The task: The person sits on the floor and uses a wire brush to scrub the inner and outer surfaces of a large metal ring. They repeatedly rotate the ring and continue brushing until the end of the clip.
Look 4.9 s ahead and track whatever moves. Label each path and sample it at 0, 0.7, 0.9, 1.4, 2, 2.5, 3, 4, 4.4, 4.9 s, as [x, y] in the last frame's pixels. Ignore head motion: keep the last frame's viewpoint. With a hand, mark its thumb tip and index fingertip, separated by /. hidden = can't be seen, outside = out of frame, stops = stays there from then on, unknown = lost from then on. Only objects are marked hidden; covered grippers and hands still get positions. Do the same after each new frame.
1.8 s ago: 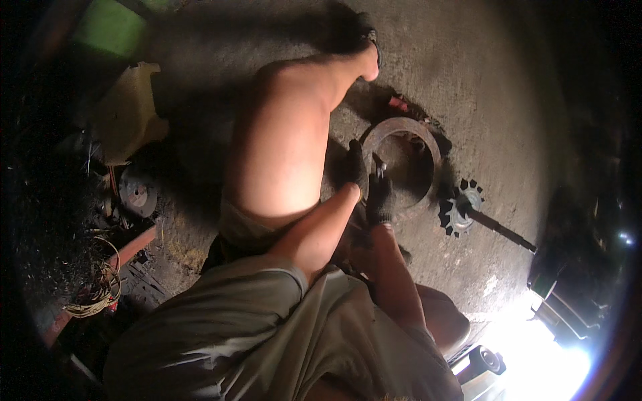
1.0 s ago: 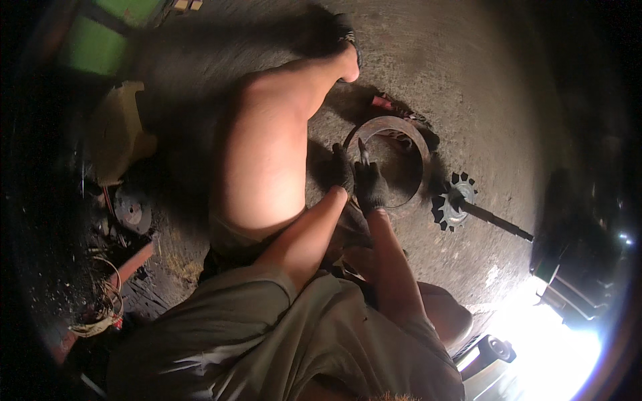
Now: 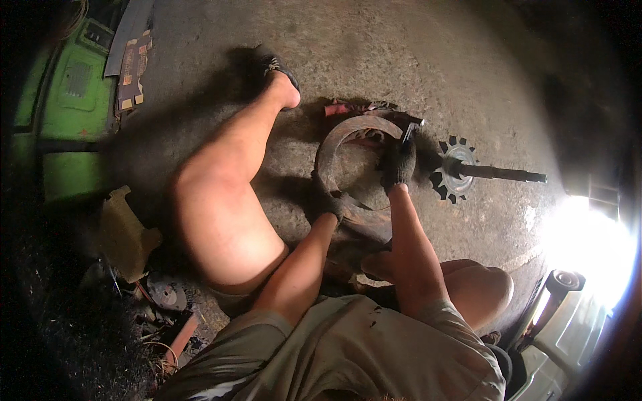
small metal hammer: [408, 132] [365, 133] [361, 153] [358, 164] [344, 173] [346, 174] [345, 180] [373, 180] [422, 190] [426, 223]
left hand: [340, 193]/[314, 171] [340, 188]/[319, 174] [335, 197]/[316, 175] [333, 194]/[320, 182] [340, 196]/[318, 178] [340, 194]/[321, 174] [337, 195]/[318, 179] [340, 190]/[319, 177] [324, 175]/[319, 176] [312, 166]/[317, 167]
right hand: [389, 144]/[390, 146] [370, 146]/[374, 142] [353, 170]/[359, 165] [349, 177]/[355, 174] [351, 184]/[349, 176] [353, 187]/[345, 175] [351, 189]/[352, 187] [373, 196]/[374, 183] [412, 199]/[413, 202] [416, 217]/[415, 223]

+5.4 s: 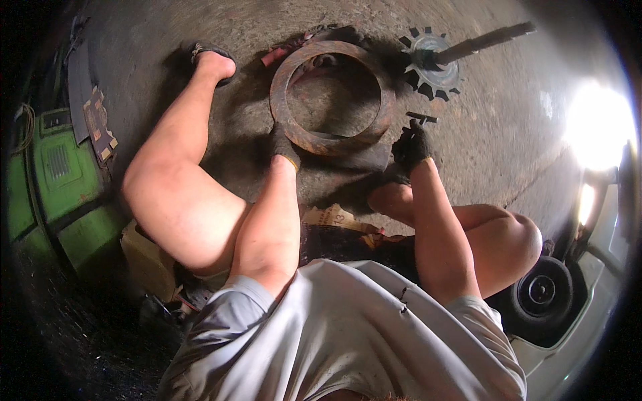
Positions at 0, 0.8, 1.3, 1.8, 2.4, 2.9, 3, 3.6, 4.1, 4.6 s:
large rusty metal ring housing: [332, 98] [331, 96] [323, 100] [326, 98] [315, 102] [333, 95] [333, 95] [333, 95] [338, 94] [330, 97]
small metal hammer: [420, 123] [318, 113] [313, 120] [314, 119] [316, 122] [295, 131] [296, 128] [296, 126] [315, 126] [317, 122]
left hand: [277, 121]/[289, 121] [272, 123]/[276, 133] [261, 120]/[284, 128] [261, 123]/[271, 135] [252, 125]/[272, 132] [289, 134]/[281, 124] [285, 134]/[275, 119] [291, 136]/[279, 123] [283, 119]/[296, 124] [267, 124]/[289, 126]
right hand: [399, 130]/[400, 131] [315, 140]/[321, 133] [312, 142]/[323, 136] [306, 139]/[313, 130] [311, 143]/[317, 135] [301, 147]/[315, 143] [297, 146]/[313, 142] [297, 142]/[312, 141] [305, 138]/[309, 127] [313, 141]/[320, 133]

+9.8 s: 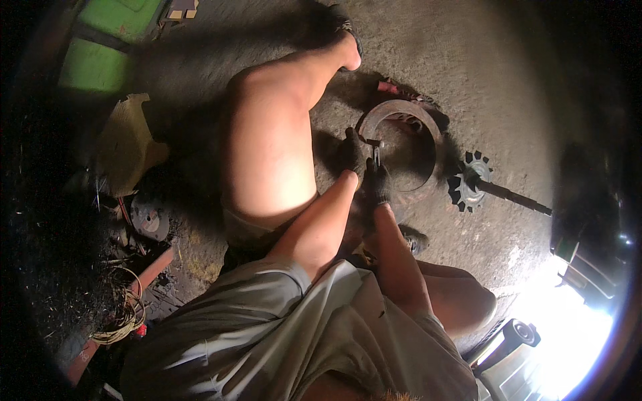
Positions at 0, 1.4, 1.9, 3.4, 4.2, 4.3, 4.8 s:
small metal hammer: [376, 153] [386, 142] [387, 143] [375, 145] [373, 145] [380, 145] [379, 145]
right hand: [369, 162]/[373, 167] [372, 155]/[377, 149] [374, 157]/[377, 153] [368, 154]/[373, 154] [364, 161]/[372, 157] [369, 161]/[374, 155] [371, 160]/[371, 162]

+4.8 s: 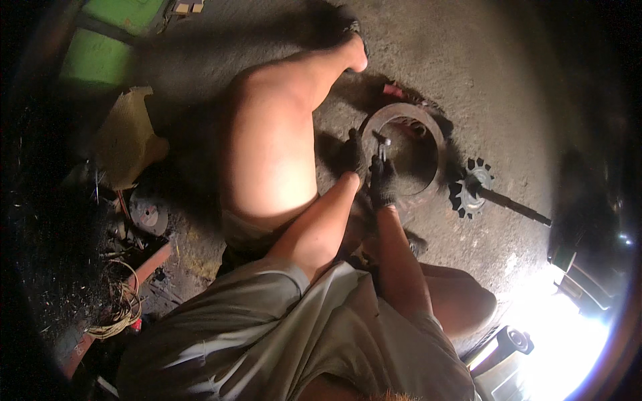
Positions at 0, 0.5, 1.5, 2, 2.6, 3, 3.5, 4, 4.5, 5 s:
small metal hammer: [382, 148] [385, 149] [393, 149] [392, 171] [388, 167] [384, 150] [400, 125] [409, 130] [404, 125] [406, 126]
left hand: [354, 132]/[358, 145] [356, 135]/[355, 139] [346, 131]/[352, 137] [349, 133]/[347, 135] [348, 132]/[345, 134] [351, 132]/[351, 138] [350, 135]/[339, 137] [348, 138]/[339, 142] [348, 139]/[332, 139] [347, 137]/[330, 136]
right hand: [374, 163]/[373, 165] [374, 161]/[374, 162] [379, 161]/[384, 162] [386, 174]/[381, 174] [375, 176]/[379, 172] [372, 163]/[377, 164] [398, 132]/[399, 137] [399, 134]/[398, 144] stops

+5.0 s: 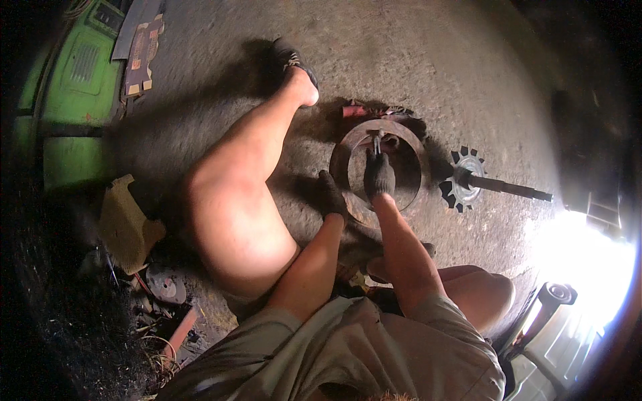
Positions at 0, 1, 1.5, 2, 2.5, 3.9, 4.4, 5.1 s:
small metal hammer: [376, 142] [368, 144] [364, 154] [361, 140] [362, 144] [382, 134] [388, 135] [381, 135]
left hand: [322, 173]/[307, 175] [324, 173]/[312, 174] [318, 176]/[308, 172] [320, 168]/[312, 165] [321, 165]/[313, 162] [323, 174]/[318, 174] [323, 175]/[311, 175] [327, 173]/[323, 176]
right hand: [370, 152]/[375, 160] [366, 158]/[371, 159] [357, 160]/[363, 155] [357, 153]/[361, 154] [359, 156]/[364, 152] [382, 145]/[384, 145] [379, 150]/[389, 144] [381, 145]/[383, 145]

